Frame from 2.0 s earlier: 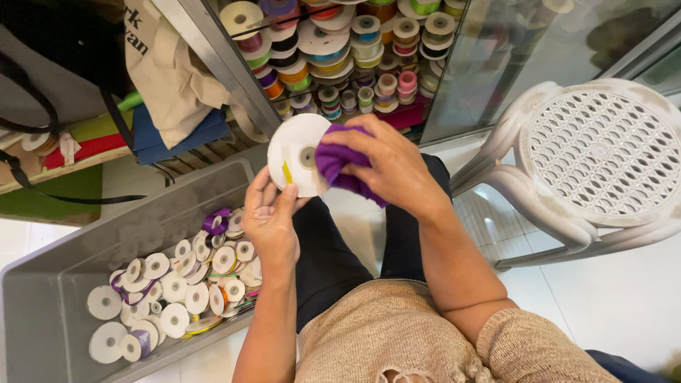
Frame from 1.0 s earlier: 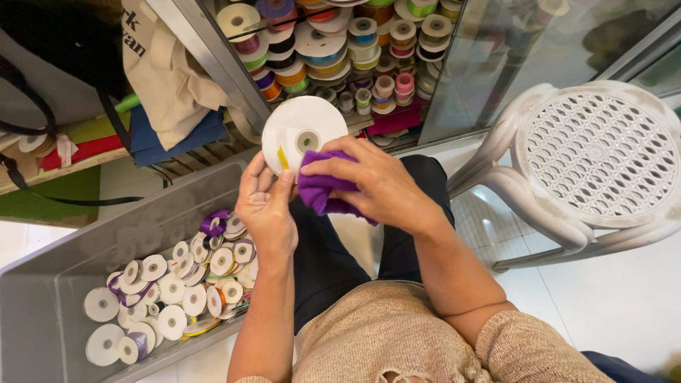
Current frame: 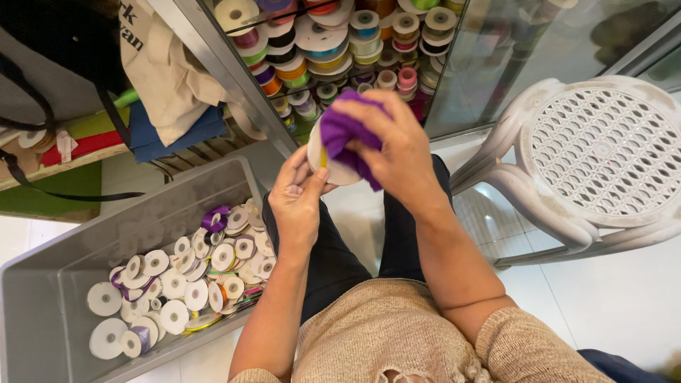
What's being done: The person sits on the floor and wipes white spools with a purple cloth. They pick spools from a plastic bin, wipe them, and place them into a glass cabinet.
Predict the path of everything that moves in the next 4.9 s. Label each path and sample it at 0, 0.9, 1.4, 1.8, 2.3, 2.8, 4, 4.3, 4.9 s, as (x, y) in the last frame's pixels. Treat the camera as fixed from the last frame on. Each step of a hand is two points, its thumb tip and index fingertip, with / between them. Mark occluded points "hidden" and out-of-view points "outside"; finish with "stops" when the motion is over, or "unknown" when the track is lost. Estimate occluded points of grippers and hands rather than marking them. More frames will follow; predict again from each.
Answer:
purple cloth: (351, 133) outside outside (381, 38) (270, 155) (219, 203) (211, 209) (213, 207) (208, 203)
white ribbon spool with yellow tab: (340, 147) outside outside hidden hidden hidden hidden hidden hidden
left hand: (326, 172)/(311, 150) (314, 18)/(294, 1) outside unknown
right hand: (345, 148)/(338, 113) outside outside (376, 15)/outside (253, 142)/(260, 128) (202, 197)/(210, 188) (203, 213)/(195, 195) (205, 211)/(195, 193) (198, 206)/(191, 187)

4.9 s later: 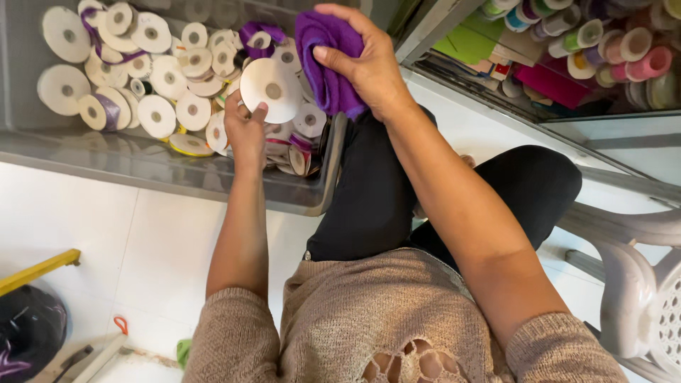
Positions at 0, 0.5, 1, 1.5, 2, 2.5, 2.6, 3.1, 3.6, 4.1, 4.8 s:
purple cloth: (329, 64) (452, 77) (575, 73) (593, 140) (661, 124) (585, 173) (597, 176) (679, 134) (586, 180) (661, 155) (582, 180)
white spool with pale ribbon: (271, 90) (356, 61) (495, 105) (546, 101) (553, 119) (553, 94) (552, 95) (566, 146) (552, 100) (552, 124) (549, 110)
left hand: (264, 110)/(248, 95) (345, 110)/(303, 59) (474, 157)/(457, 78) (500, 158)/(494, 72) (505, 170)/(507, 88) (490, 152)/(494, 65) (490, 153)/(491, 67) (509, 192)/(525, 110) (487, 161)/(492, 77) (495, 177)/(496, 92) (487, 167)/(491, 86)
right hand: (313, 59)/(318, 17) (446, 68)/(468, 6) (511, 107)/(619, 31) (551, 155)/(620, 118) (610, 139)/outside (556, 184)/(600, 157) (567, 187)/(611, 160) (625, 148)/outside (556, 192)/(605, 166) (613, 170)/outside (551, 195)/(599, 169)

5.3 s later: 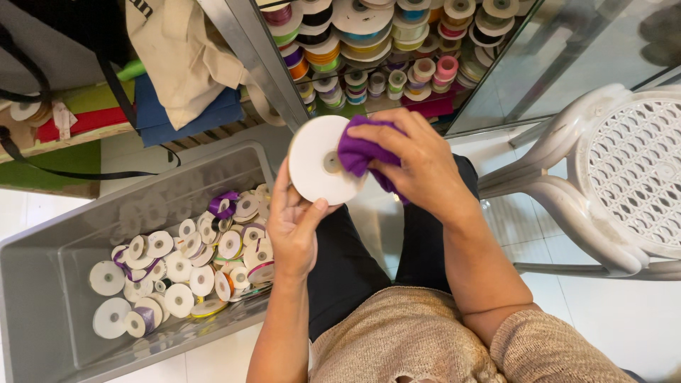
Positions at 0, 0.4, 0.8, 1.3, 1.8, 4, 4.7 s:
purple cloth: (367, 149) (357, 145) (341, 170) (376, 132) (338, 173) hidden (261, 203)
white spool with pale ribbon: (330, 161) (356, 179) (339, 159) (349, 166) (351, 155) hidden hidden
left hand: (323, 208)/(286, 167) (351, 214)/(325, 171) (334, 204)/(301, 163) (341, 213)/(307, 170) (341, 204)/(310, 162) (350, 58)/(354, 55) (238, 229)/(237, 222)
right hand: (369, 169)/(353, 139) (356, 167)/(346, 136) (343, 187)/(325, 161) (370, 147)/(369, 113) (339, 189)/(325, 161) unknown

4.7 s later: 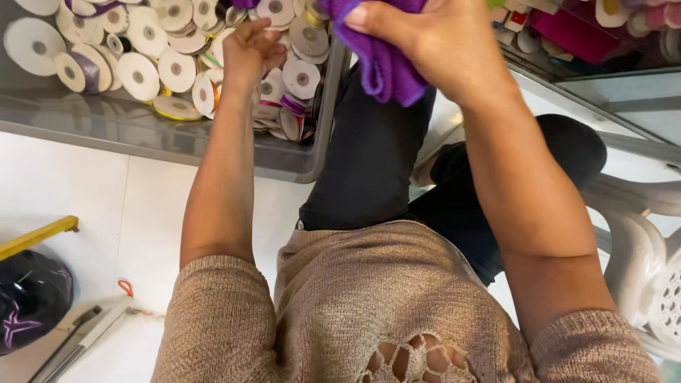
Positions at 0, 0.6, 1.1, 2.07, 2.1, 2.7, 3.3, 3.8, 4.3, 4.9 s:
purple cloth: (381, 48) (304, 35) (307, 24) outside outside (615, 28) (570, 96) (677, 71) (577, 108) outside
white spool with dark red ribbon: (269, 87) (261, 82) (250, 87) outside outside (533, 48) (590, 47) (598, 99) (593, 73) (606, 100)
left hand: (275, 40)/(275, 26) (255, 105)/(268, 87) (248, 93)/(244, 91) (369, 54)/outside (372, 55)/outside (451, 113)/(438, 13) (482, 117)/(475, 7) (491, 151)/(497, 47) (489, 139)/(495, 35) (497, 151)/(501, 44)
right hand: (357, 19)/(381, 2) (278, 7)/outside outside (377, 7)/outside (383, 16)/outside (578, 52)/outside (540, 120)/(581, 71) (635, 88)/outside (548, 132)/(593, 82) (647, 93)/outside

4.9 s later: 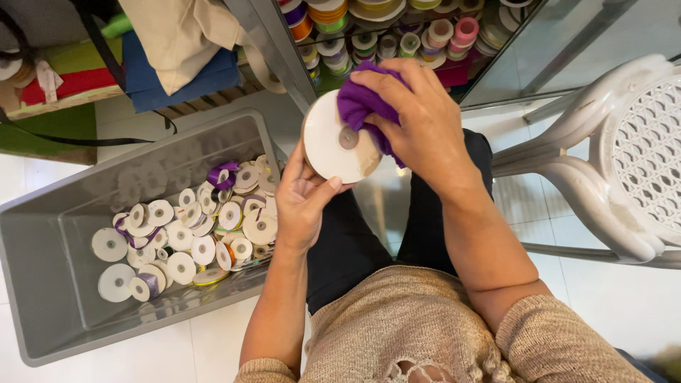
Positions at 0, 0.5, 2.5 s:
purple cloth: (369, 102) (336, 151) outside
white spool with dark red ribbon: (344, 137) (332, 122) outside
left hand: (341, 187)/(307, 139) (335, 177)/(298, 130) outside
right hand: (370, 120)/(358, 81) (342, 169)/(320, 144) outside

